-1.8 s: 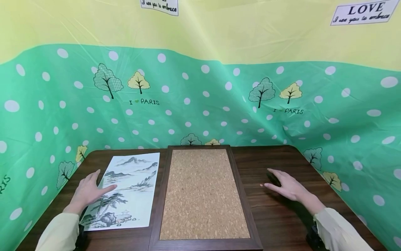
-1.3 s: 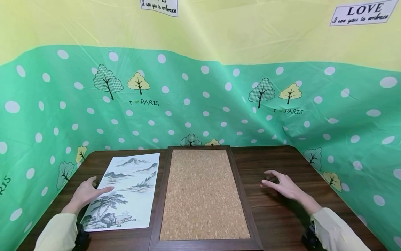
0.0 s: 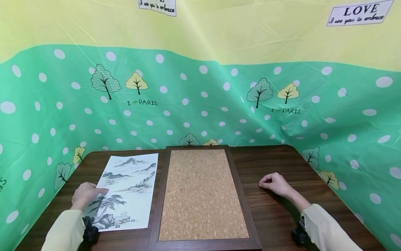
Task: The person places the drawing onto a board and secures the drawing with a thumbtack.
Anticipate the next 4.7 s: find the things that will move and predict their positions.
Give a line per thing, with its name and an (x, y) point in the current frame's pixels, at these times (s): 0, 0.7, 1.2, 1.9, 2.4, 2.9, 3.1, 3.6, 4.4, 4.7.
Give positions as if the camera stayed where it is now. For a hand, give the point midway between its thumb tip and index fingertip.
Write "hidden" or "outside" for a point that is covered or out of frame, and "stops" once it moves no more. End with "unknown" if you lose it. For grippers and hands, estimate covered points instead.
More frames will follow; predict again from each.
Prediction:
ink landscape drawing on white paper: (125, 190) (129, 189) (125, 187) (123, 170) (130, 166) (135, 159) (147, 164) (180, 177) (204, 190) (203, 192)
small pink thumbtack: (259, 184) (260, 184) (259, 184) (255, 180) (253, 180) (252, 180) (250, 178) (247, 177) (242, 177) (240, 177)
left hand: (104, 192) (108, 189) (103, 186) (99, 170) (110, 163) (112, 159) (126, 162) (162, 170) (186, 187) (184, 190)
right hand: (266, 186) (267, 185) (267, 186) (262, 182) (260, 182) (259, 182) (258, 181) (255, 178) (250, 179) (248, 179)

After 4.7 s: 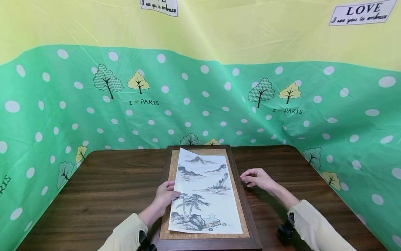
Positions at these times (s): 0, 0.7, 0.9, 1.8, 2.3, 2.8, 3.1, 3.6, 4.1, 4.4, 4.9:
small pink thumbtack: (241, 177) (235, 174) (233, 171) (225, 168) (215, 165) (207, 161) (201, 158) stops
left hand: (184, 190) (180, 193) (178, 195) (167, 182) (168, 187) stops
right hand: (249, 179) (243, 175) (240, 172) (231, 170) (221, 167) (212, 161) (207, 159) stops

